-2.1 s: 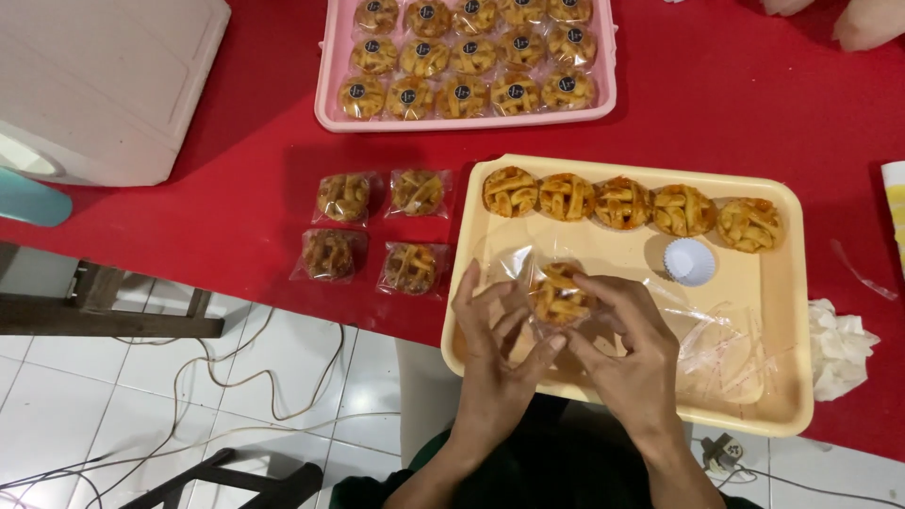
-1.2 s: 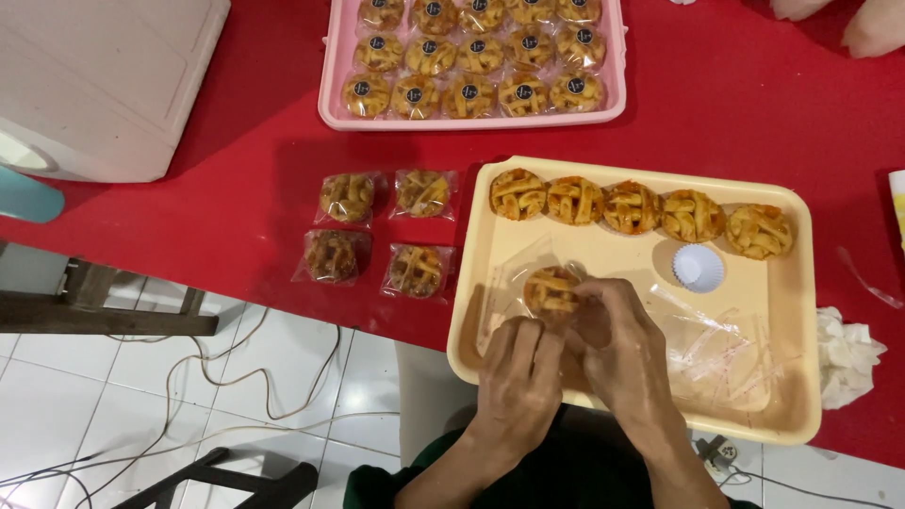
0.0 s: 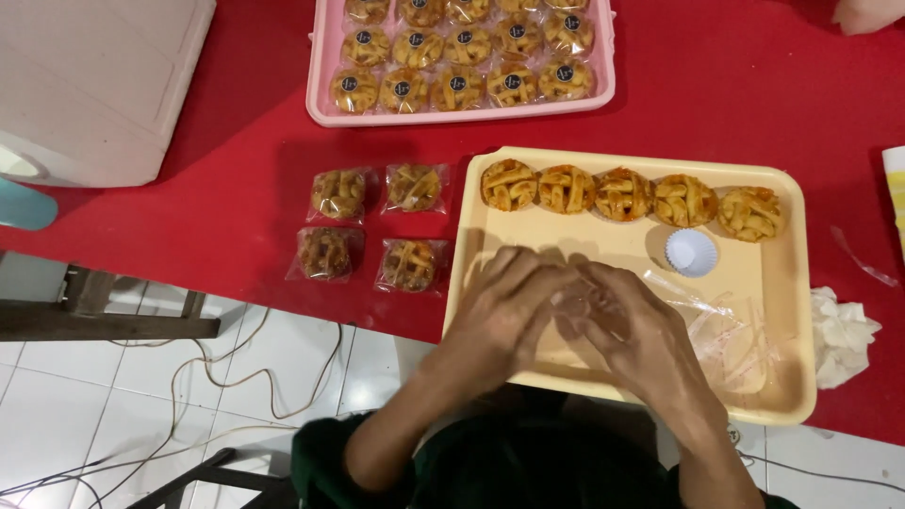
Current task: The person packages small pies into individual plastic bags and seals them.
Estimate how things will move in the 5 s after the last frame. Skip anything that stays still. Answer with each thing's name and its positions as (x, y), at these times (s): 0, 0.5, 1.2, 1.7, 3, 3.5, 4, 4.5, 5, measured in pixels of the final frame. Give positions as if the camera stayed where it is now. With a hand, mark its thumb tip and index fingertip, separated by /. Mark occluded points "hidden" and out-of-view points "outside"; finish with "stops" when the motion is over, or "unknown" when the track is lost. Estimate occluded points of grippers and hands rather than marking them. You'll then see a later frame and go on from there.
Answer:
lattice pie in clear bag: (544, 286) (554, 297) (580, 335) (585, 332) (578, 336) (575, 345) (572, 344) (565, 341) (575, 350)
left hand: (553, 296)/(577, 270) (569, 267)/(566, 279) (595, 322)/(604, 315) (593, 315)/(594, 306) (597, 348)/(589, 341) (568, 329)/(562, 324) (563, 328)/(553, 315) (552, 327)/(553, 320) (562, 329)/(550, 335)
right hand: (574, 325)/(584, 264) (621, 279)/(607, 272) (629, 319)/(609, 321) (640, 313)/(620, 290) (616, 362)/(622, 367) (767, 325)/(768, 325) (623, 387)/(629, 334) (592, 391)/(590, 354) (609, 345)/(618, 365)

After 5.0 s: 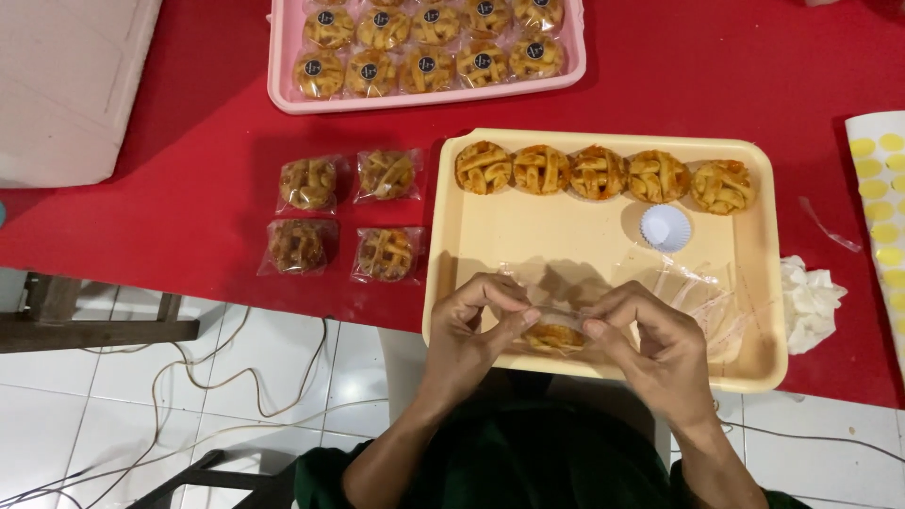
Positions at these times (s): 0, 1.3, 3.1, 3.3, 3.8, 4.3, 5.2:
lattice pie in clear bag: (553, 332) (552, 338) (235, 181) (236, 185) (225, 192) (232, 198) (232, 198)
left hand: (539, 312)/(527, 319) (540, 365)/(544, 314) (221, 178)/(216, 176) (219, 188)/(222, 193) (209, 192)/(180, 188) (485, 290)/(482, 264) (599, 308)/(609, 261)
right hand: (587, 326)/(596, 345) (579, 371)/(561, 330) unknown

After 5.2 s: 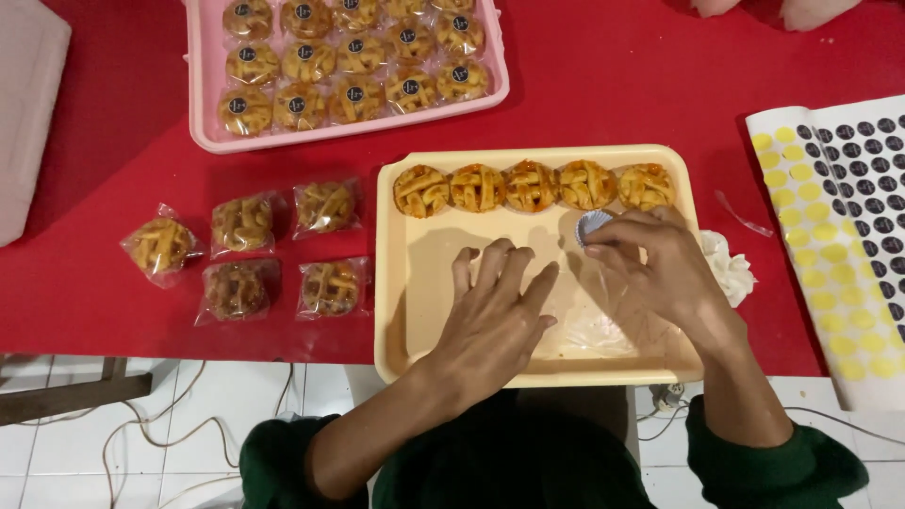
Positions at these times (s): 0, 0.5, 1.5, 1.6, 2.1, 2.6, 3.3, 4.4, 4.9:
single white paper liner: hidden hidden hidden (598, 234) (630, 246) (540, 230) (501, 262) stops
stack of white paper liners: (595, 229) (592, 230) (597, 232) (597, 237) hidden hidden (633, 250) stops
left hand: (546, 318)/(550, 271) (562, 319)/(580, 251) (574, 317)/(587, 260) (580, 319)/(594, 258) (594, 324)/(614, 257) (524, 335)/(519, 285) (494, 332)/(494, 308) (486, 330)/(481, 305) (480, 326)/(476, 301)
right hand: (587, 251)/(582, 243) (590, 249)/(585, 251) (604, 240)/(610, 245) (608, 246)/(613, 245) (657, 245)/(657, 249) (562, 247)/(559, 247) (526, 193)/(516, 131) (405, 233)/(416, 149) (418, 233)/(419, 143)

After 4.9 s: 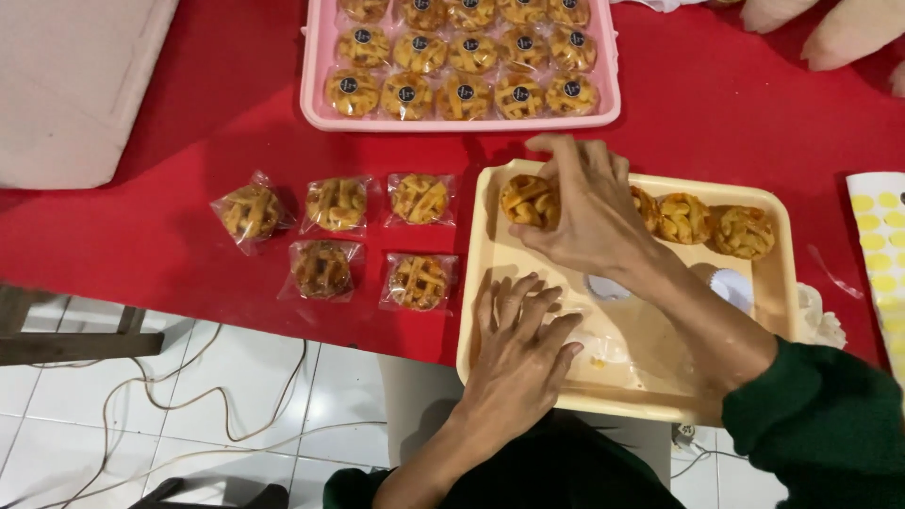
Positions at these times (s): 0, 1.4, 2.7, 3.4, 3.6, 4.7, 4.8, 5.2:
small lattice pie: (529, 202) (620, 283) (622, 277) stops
clear plastic bag: hidden hidden hidden hidden hidden (579, 337) (581, 338) (615, 342)
left hand: (578, 342)/(576, 317) (583, 340)/(583, 289) (590, 330)/(588, 289) (589, 331)/(590, 300) (593, 320)/(588, 293) (532, 325)/(532, 318) (533, 325)/(536, 321) (594, 325)/(599, 329)
right hand: (518, 239)/(536, 150) (627, 323)/(595, 264) (622, 316)/(594, 249) (723, 322)/(716, 259) (854, 338)/(842, 281) (860, 334)/(860, 334) (864, 331)/(857, 337) (692, 354)/(713, 324)

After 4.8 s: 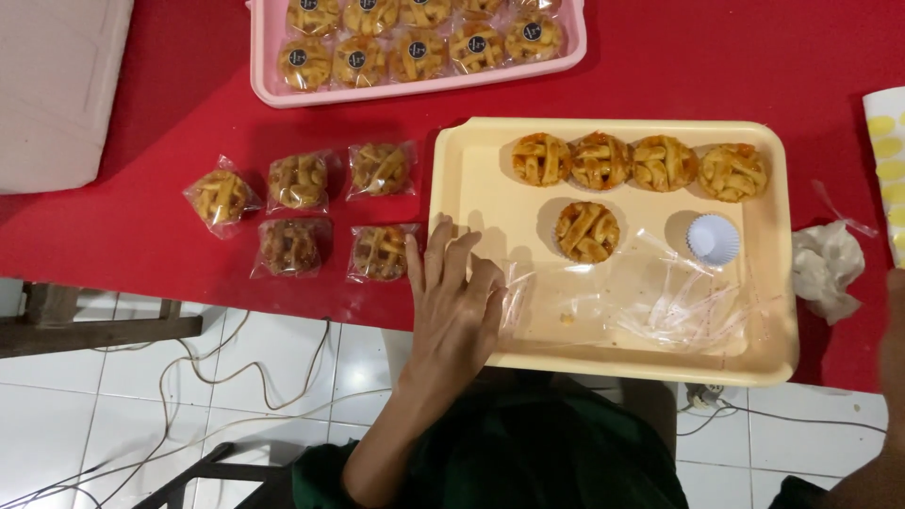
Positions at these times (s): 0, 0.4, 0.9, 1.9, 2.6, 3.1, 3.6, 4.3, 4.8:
clear plastic bag: (544, 301) (560, 303) (569, 278) (582, 313) (590, 301) (574, 273) (551, 249) (545, 275) (534, 271)
left hand: (497, 290)/(495, 286) (536, 287)/(539, 291) (548, 291)/(547, 286) (575, 305)/(561, 330) (567, 295)/(575, 282) (545, 278)/(554, 268) (510, 261)/(502, 208) (484, 255)/(509, 197) (509, 269)/(507, 214)
right hand: (884, 276)/(880, 283) (654, 312)/(673, 279) (599, 296)/(595, 269) (639, 309)/(595, 312) (600, 341)/(604, 329) (602, 291)/(604, 277) (564, 318)/(568, 276) (521, 323)/(526, 294) (518, 320)/(506, 272)

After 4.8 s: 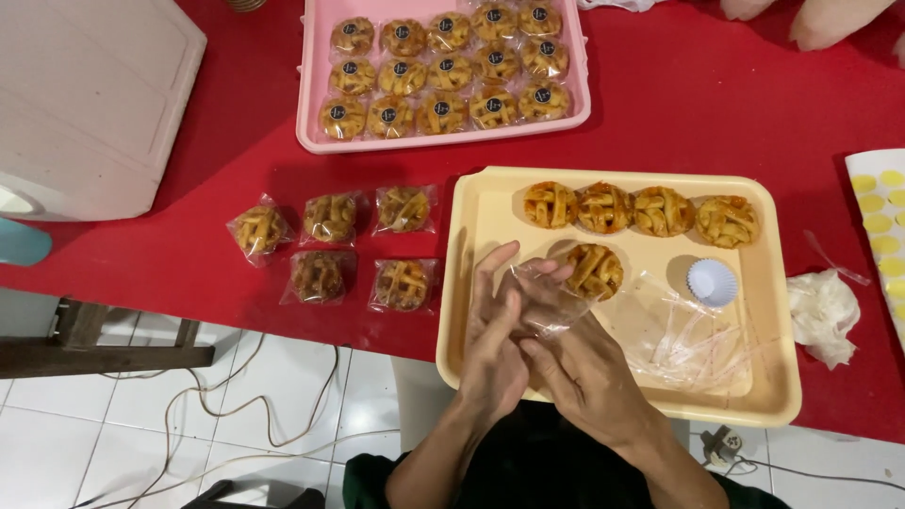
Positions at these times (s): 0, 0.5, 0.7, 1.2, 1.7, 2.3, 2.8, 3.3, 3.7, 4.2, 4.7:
small lattice pie: (593, 271) (593, 271) (593, 271) (593, 271) (593, 271) (591, 273) (583, 312) (568, 326) (558, 326) (565, 329) (566, 339)
clear plastic bag: (542, 300) (513, 296) (509, 296) (508, 301) (504, 306) (499, 307) (502, 312) (512, 319) (509, 320) (512, 302) (516, 304)
left hand: (519, 296)/(517, 248) (488, 276)/(507, 263) (490, 273)/(502, 261) (484, 269)/(494, 267) (476, 271)/(488, 263) (469, 267)/(481, 265) (466, 272)/(479, 268) (475, 287)/(489, 272) (468, 288)/(489, 271) (453, 259)/(495, 260) (462, 259)/(504, 262)
right hand: (526, 345)/(516, 300) (520, 350)/(519, 302) (522, 351)/(523, 303) (516, 361)/(516, 311) (560, 344)/(563, 307) (564, 303)/(592, 229) (574, 355)/(599, 272) (553, 370)/(588, 286) (546, 369)/(580, 286) (552, 372)/(585, 282) (555, 383)/(589, 288)

